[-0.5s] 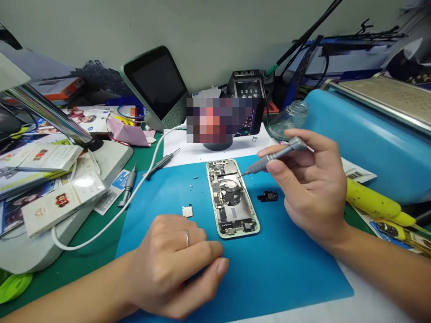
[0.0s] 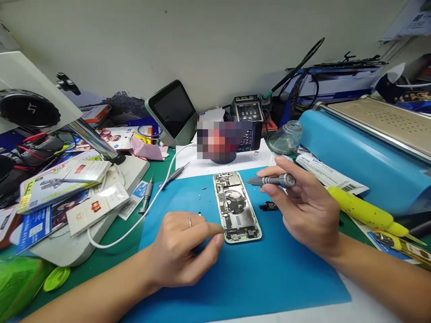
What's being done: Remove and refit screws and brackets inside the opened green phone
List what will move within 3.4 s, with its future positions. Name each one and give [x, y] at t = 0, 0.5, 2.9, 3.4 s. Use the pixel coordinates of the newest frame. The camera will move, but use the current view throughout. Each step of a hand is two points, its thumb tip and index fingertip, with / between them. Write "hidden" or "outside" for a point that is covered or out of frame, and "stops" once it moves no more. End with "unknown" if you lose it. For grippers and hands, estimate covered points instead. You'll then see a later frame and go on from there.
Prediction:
light gray precision screwdriver: [271, 180] hidden hidden [178, 175]
dark gray precision screwdriver: [174, 176] [174, 176] hidden [134, 157]
left hand: [215, 233]/[223, 239] [242, 304]/[229, 294] [249, 309]/[247, 290] [244, 298]/[225, 288]
right hand: [264, 188]/[276, 157] [236, 210]/[202, 206] unknown

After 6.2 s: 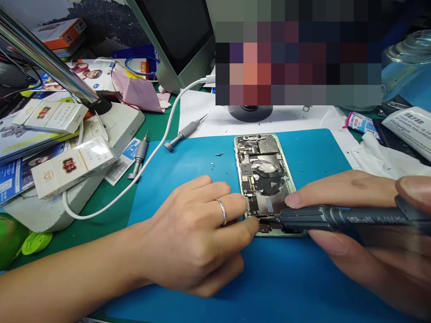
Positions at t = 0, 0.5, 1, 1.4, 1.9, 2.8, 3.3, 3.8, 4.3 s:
dark gray precision screwdriver: hidden hidden [414, 114] [374, 122] [369, 124] [372, 123] stops
left hand: [239, 235]/[250, 228] [259, 201]/[257, 193] [324, 194]/[286, 161] [305, 178]/[269, 162] [287, 170]/[275, 166] [280, 166]/[278, 165] [280, 164]/[273, 169] [282, 162]/[269, 171] [282, 162]/[268, 172]

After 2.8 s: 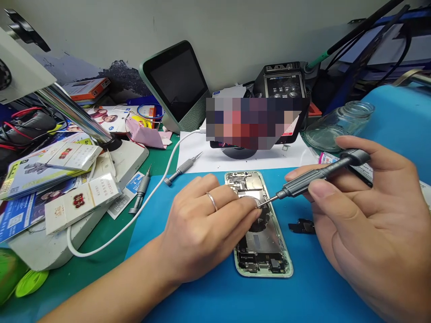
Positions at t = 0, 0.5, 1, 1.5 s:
left hand: [254, 208]/[254, 207] [254, 207]/[249, 211] [255, 205]/[247, 212] [255, 206]/[246, 213]

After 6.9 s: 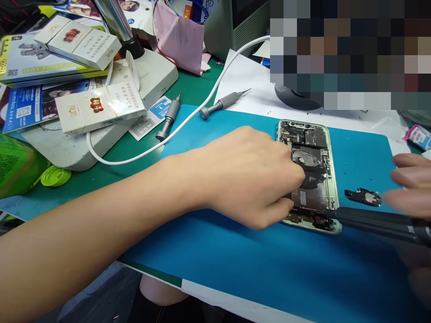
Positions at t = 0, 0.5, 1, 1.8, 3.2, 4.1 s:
dark gray precision screwdriver: hidden hidden hidden [345, 177] [326, 174] [328, 175]
left hand: [284, 194]/[256, 193] [284, 195]/[252, 193] [268, 136]/[250, 138] [248, 140]/[250, 143] [246, 140]/[242, 144] [246, 139]/[245, 144]

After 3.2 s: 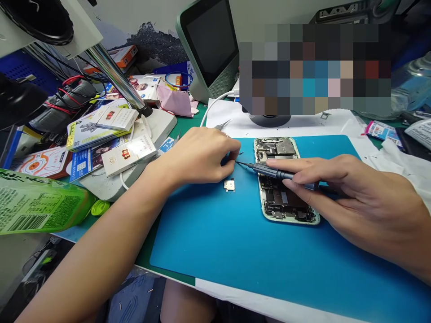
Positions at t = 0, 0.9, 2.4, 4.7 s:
left hand: [228, 159]/[228, 162] [229, 159]/[231, 162] [231, 161]/[232, 164] [292, 177]/[294, 175]

